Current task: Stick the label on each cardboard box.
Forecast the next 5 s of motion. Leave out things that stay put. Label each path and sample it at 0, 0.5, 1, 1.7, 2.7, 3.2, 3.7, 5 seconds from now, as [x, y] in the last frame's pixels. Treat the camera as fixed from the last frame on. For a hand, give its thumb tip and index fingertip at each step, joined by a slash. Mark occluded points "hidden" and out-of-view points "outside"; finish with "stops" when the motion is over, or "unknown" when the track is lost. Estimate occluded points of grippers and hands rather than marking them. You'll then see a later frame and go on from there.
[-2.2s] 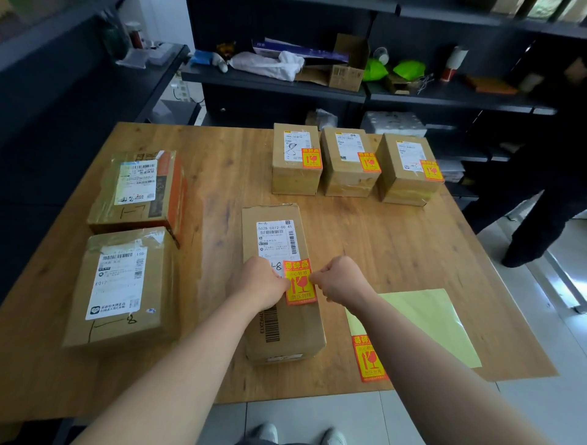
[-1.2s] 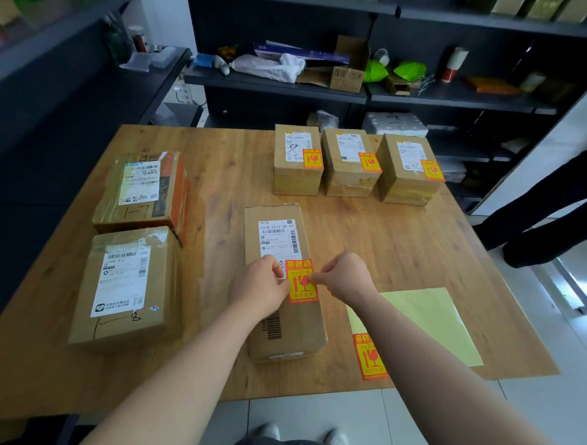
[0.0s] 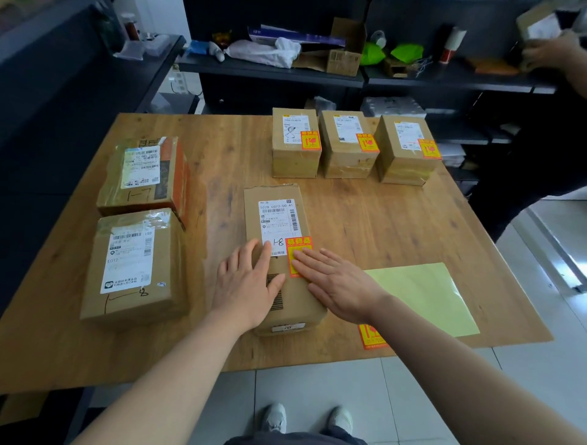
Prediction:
long cardboard box: [283, 257] [283, 258] [258, 202] [234, 133] [235, 139] stops
brown box with clear tape: [136, 266] [136, 266] [136, 266] [136, 266] [136, 266] [136, 266] [166, 272] [272, 268]
red and yellow fragile sticker: [300, 256] [301, 256] [278, 196] [244, 122] [247, 127] stops
left hand: [283, 269]/[268, 237] [271, 274]/[250, 271] [245, 218]/[232, 209] [220, 131]/[213, 135] [199, 139]/[189, 135] [110, 254]/[96, 242] [142, 298]/[135, 288] [375, 301]/[367, 277]
right hand: [308, 282]/[292, 256] [314, 265]/[306, 266] [290, 204]/[282, 203] [250, 125]/[250, 136] [235, 136]/[241, 140] [165, 232]/[178, 231] [192, 281]/[203, 286] [405, 298]/[401, 285]

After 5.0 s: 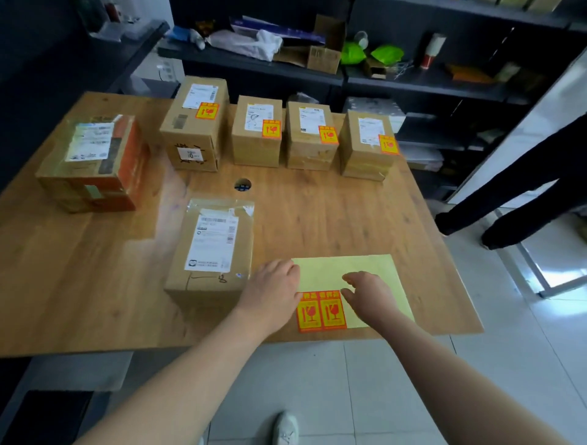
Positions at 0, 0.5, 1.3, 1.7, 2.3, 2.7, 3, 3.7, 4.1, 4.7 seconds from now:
left hand: [304, 282]/[302, 260] [315, 313]/[306, 275] stops
right hand: [342, 285]/[343, 272] [340, 300]/[340, 284] [340, 301]/[338, 292] [340, 303]/[338, 298] [342, 285]/[341, 290] [347, 284]/[344, 286] [341, 286]/[340, 289] [343, 284]/[341, 289] [342, 287]/[342, 290] [349, 299]/[350, 302]

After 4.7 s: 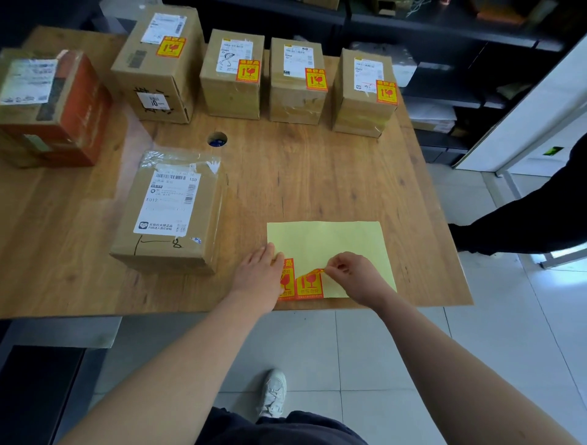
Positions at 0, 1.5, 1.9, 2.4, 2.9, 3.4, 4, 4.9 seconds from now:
red and yellow fragile sticker: [309, 283] [200, 227] [188, 225] [189, 228] [189, 228] [190, 228] [189, 229] [187, 233]
left hand: [285, 281]/[284, 243] [182, 219]/[180, 238] [173, 216]/[165, 233] [174, 216]/[164, 234] [174, 218]/[163, 234] [175, 219]/[164, 227] [172, 224]/[185, 208] [176, 240]/[183, 195]
right hand: [326, 266]/[327, 270] [217, 220]/[220, 234] [205, 220]/[209, 237] [205, 223]/[206, 239] [205, 224]/[205, 236] [206, 225]/[208, 234] [198, 222]/[202, 216] [185, 239]/[197, 203]

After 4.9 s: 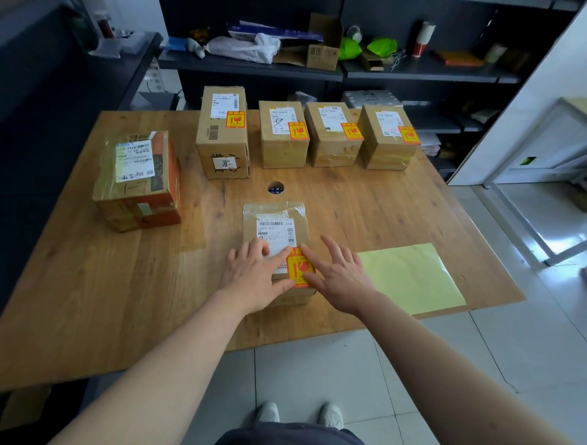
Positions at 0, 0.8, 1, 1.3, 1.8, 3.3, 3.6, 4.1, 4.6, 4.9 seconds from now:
brown box with clear tape: [277, 250] [277, 250] [277, 250] [277, 250] [278, 251] [154, 83] [163, 111] [159, 113] [160, 122] [160, 122]
orange-sided cardboard box: [138, 178] [138, 178] [138, 178] [138, 178] [138, 178] [138, 178] [138, 178] [138, 178] [146, 179] [155, 194]
red and yellow fragile sticker: [301, 267] [294, 266] [300, 265] [294, 266] [298, 265] [167, 89] [175, 112] [170, 117] stops
left hand: [295, 274]/[289, 237] [280, 273]/[271, 241] [280, 273]/[271, 242] [279, 274]/[270, 242] [266, 275]/[245, 257] [134, 88]/[131, 86] [145, 111]/[143, 112] [136, 117]/[131, 121] [115, 168]/[103, 167] [126, 192]/[114, 194]
right hand: [302, 272]/[301, 242] [300, 270]/[299, 242] [310, 263]/[313, 233] [295, 272]/[294, 242] [310, 261]/[307, 259] [166, 81]/[170, 93] [177, 107]/[181, 119] [179, 122]/[179, 125] [156, 164]/[166, 167] [163, 183]/[173, 188]

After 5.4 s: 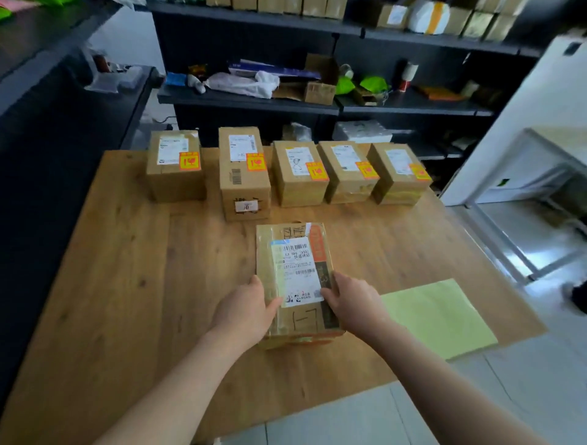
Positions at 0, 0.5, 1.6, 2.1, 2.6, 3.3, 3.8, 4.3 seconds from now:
orange-sided cardboard box: [297, 282] [340, 311] stops
left hand: [281, 290]/[259, 287] [331, 319]/[304, 310] [422, 344]/[409, 330] [416, 355]/[390, 318] stops
right hand: [322, 284]/[333, 289] [373, 313]/[380, 316] [433, 343]/[417, 316] [414, 337]/[403, 326] [412, 338]/[403, 329] [411, 331]/[406, 333] [412, 333]/[411, 336] [414, 330]/[407, 328]

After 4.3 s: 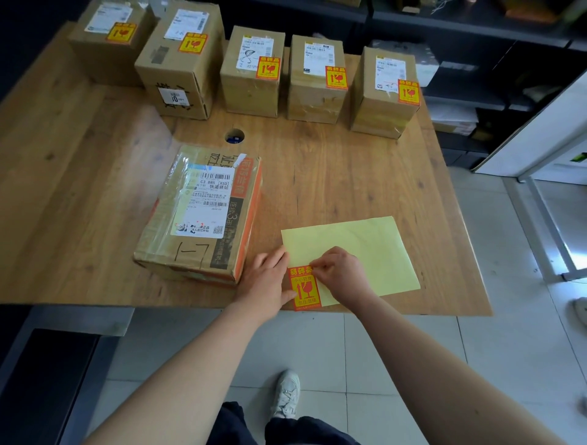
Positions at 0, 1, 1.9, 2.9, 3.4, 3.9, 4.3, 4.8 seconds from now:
red and yellow fragile sticker: [305, 287] [305, 287] [314, 289] [299, 245] [236, 225] [229, 233] stops
left hand: [298, 287]/[289, 246] [297, 288]/[292, 249] [299, 299]/[303, 273] [285, 249]/[283, 259] [216, 225]/[215, 240] [211, 224]/[200, 241] [216, 224]/[196, 240] [215, 225]/[195, 241]
right hand: [313, 267]/[310, 264] [312, 264]/[312, 270] [337, 273]/[333, 276] [324, 218]/[321, 227] [247, 220]/[248, 239] [238, 230]/[238, 251] [240, 227]/[242, 248] [238, 232]/[239, 252]

